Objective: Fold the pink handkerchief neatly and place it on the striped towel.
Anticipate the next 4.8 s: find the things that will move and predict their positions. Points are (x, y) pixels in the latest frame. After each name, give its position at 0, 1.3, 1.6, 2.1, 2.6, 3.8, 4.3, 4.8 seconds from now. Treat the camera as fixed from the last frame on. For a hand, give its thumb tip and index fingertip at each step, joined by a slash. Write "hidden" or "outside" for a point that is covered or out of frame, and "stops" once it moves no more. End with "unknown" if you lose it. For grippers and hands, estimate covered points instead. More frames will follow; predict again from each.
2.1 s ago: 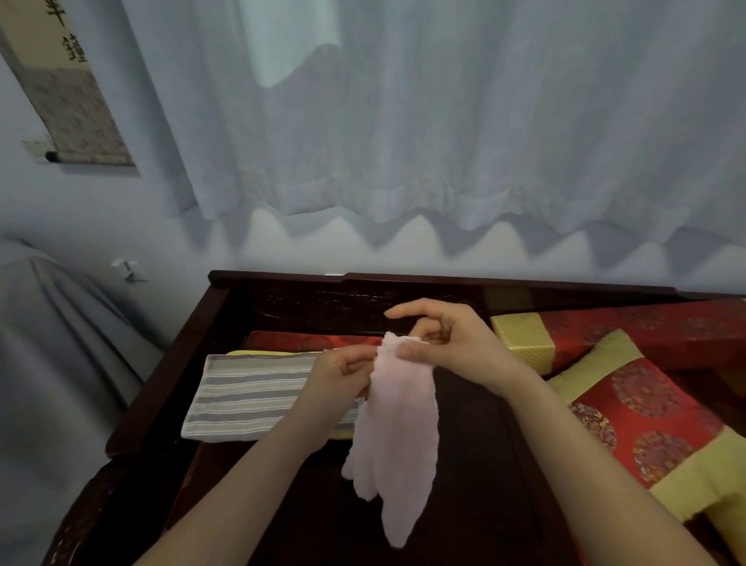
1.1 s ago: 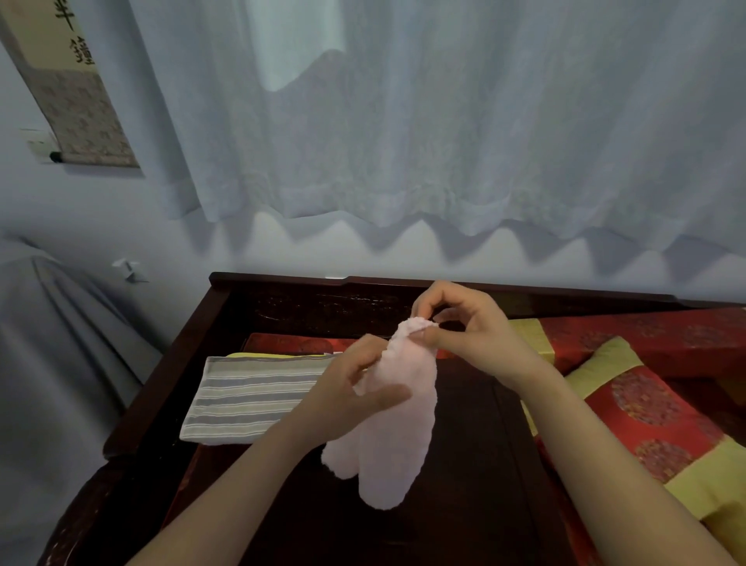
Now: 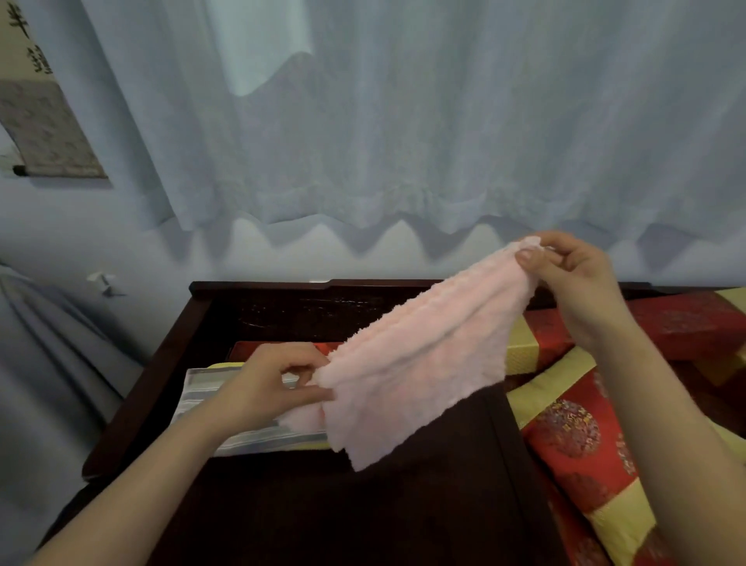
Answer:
pink handkerchief: (422, 356) (477, 368) (471, 372) (483, 382) (427, 386) (451, 450) (452, 451) (451, 468)
left hand: (341, 394)/(333, 385) (419, 427)/(412, 432) (430, 449)/(417, 459) (435, 430)/(443, 423) (335, 368)/(338, 365) (390, 502)/(391, 497) (386, 488)/(372, 474) (391, 485)/(383, 492)
right hand: (525, 252)/(517, 243) (518, 238)/(511, 227) (517, 249)/(504, 240) (531, 265)/(513, 257) (529, 282)/(532, 278) (538, 486)/(545, 497) (538, 503)/(544, 511) (538, 562)/(535, 553)

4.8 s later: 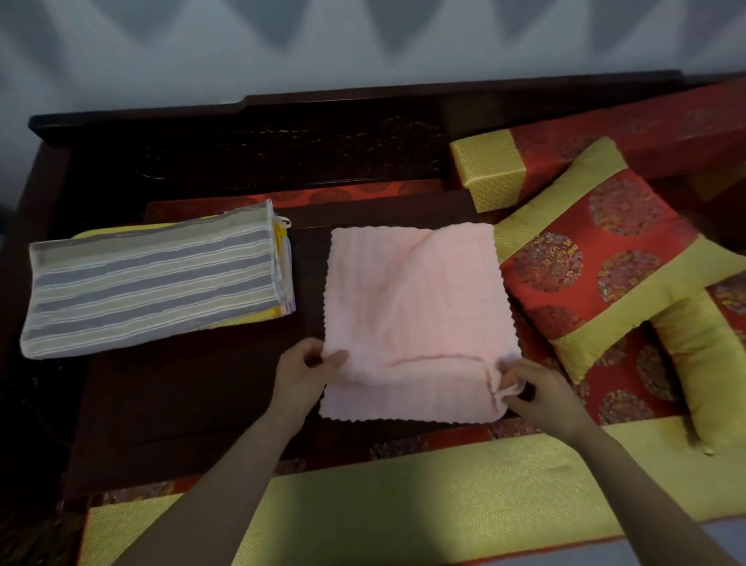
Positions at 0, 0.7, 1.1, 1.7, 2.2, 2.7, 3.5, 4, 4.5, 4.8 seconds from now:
pink handkerchief: (415, 324) (415, 329) (436, 331) (446, 290) (432, 298) (419, 300) (419, 299) (423, 307) (359, 236) (105, 181)
left hand: (343, 353)/(334, 360) (348, 409)/(322, 379) (366, 484)/(379, 427) (368, 257)/(367, 248) (349, 246)/(354, 259) (325, 262)/(325, 269) (331, 284)/(328, 292) (362, 286)/(347, 290) (245, 188)/(245, 198) outside
right hand: (506, 400)/(506, 396) (512, 400)/(508, 395) (569, 384)/(570, 380) (551, 260)/(546, 262) (514, 240)/(502, 257) (521, 252)/(516, 253) (501, 246)/(507, 254) (484, 293)/(503, 295) (472, 182)/(467, 177) (255, 130)/(262, 102)

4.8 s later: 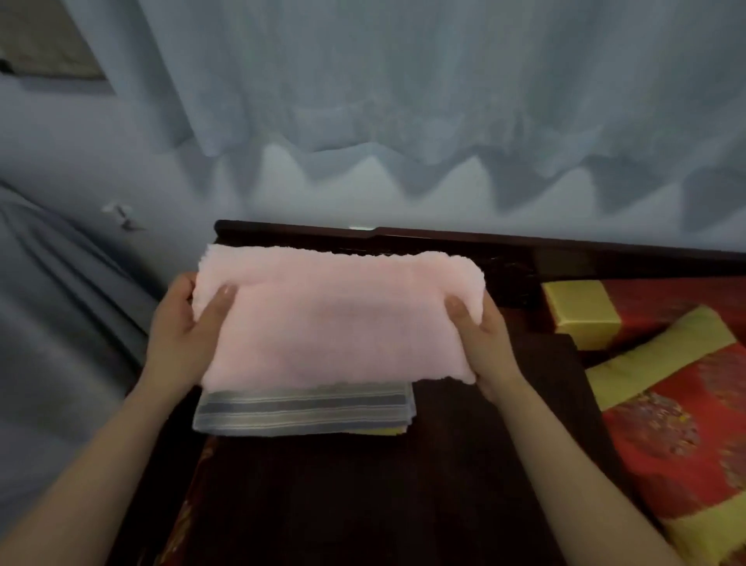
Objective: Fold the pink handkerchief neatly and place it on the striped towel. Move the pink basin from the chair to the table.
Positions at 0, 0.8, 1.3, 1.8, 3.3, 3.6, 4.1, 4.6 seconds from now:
pink handkerchief: (338, 317) (305, 377) (315, 370) stops
left hand: (229, 283)/(219, 287) (206, 355)/(202, 352) (259, 370)/(253, 330) (601, 444)/(590, 383) outside outside outside outside
right hand: (452, 296)/(455, 273) (381, 347)/(408, 327) (360, 371)/(389, 334) outside unknown

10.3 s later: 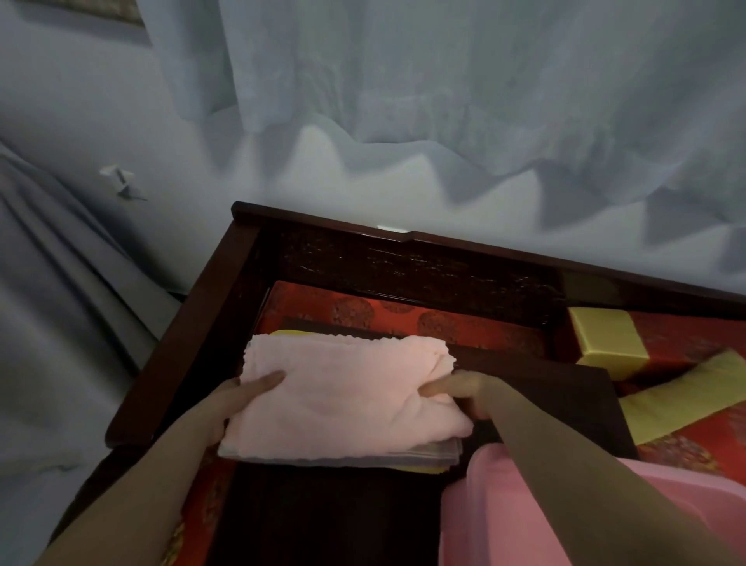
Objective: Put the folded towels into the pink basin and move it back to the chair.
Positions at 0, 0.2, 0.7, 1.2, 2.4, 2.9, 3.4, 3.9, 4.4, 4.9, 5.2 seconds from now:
pink handkerchief: (346, 394) (342, 395) (346, 369) outside outside outside outside outside outside outside hidden
stack of folded striped and yellow towels: (356, 460) (354, 461) (359, 439) outside outside outside outside outside outside outside hidden
pink plastic basin: (559, 519) (559, 519) (559, 519) (559, 519) (559, 519) (559, 519) (559, 519) (565, 550) outside outside outside
left hand: (288, 374)/(269, 383) (284, 379)/(266, 386) (276, 352)/(263, 333) (649, 512)/(545, 459) (524, 562)/(475, 554) outside/(522, 511) outside/(534, 501) outside (546, 561)/outside outside outside
right hand: (414, 402)/(421, 392) (414, 404)/(415, 399) (428, 352)/(429, 337) outside (658, 559)/(637, 549) outside/(642, 514) outside/(730, 518) outside outside unknown

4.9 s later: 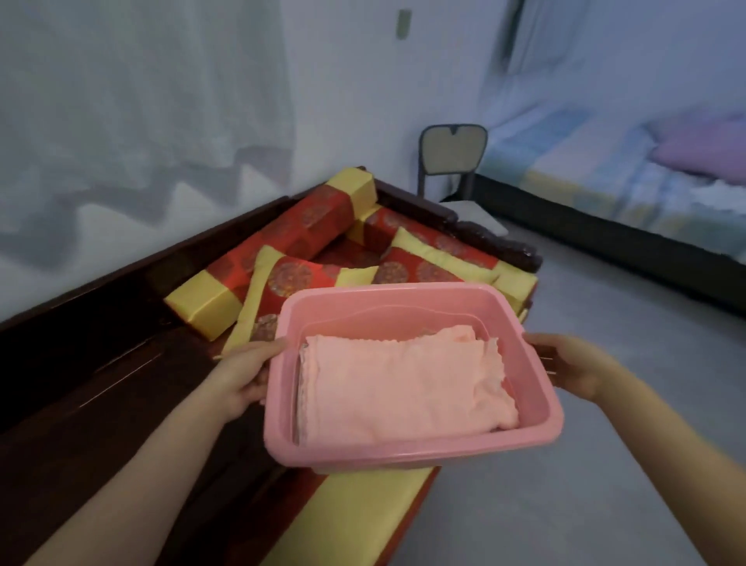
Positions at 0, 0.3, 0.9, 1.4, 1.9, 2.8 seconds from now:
pink handkerchief: (402, 385) (573, 343) (646, 280) (652, 211) (562, 180) (472, 193)
stack of folded striped and yellow towels: (297, 397) (492, 332) hidden hidden (546, 174) (460, 180)
pink plastic basin: (408, 376) (604, 332) (675, 262) (674, 190) (578, 156) (479, 174)
left hand: (290, 342)/(290, 347) (476, 285)/(472, 290) (579, 237)/(578, 242) (598, 185)/(600, 186) (525, 167)/(528, 167) (451, 193)/(453, 196)
right hand: (520, 340)/(517, 348) (707, 320)/(699, 326) outside/(741, 271) (719, 193)/(716, 197) (597, 161)/(597, 163) (488, 175)/(488, 173)

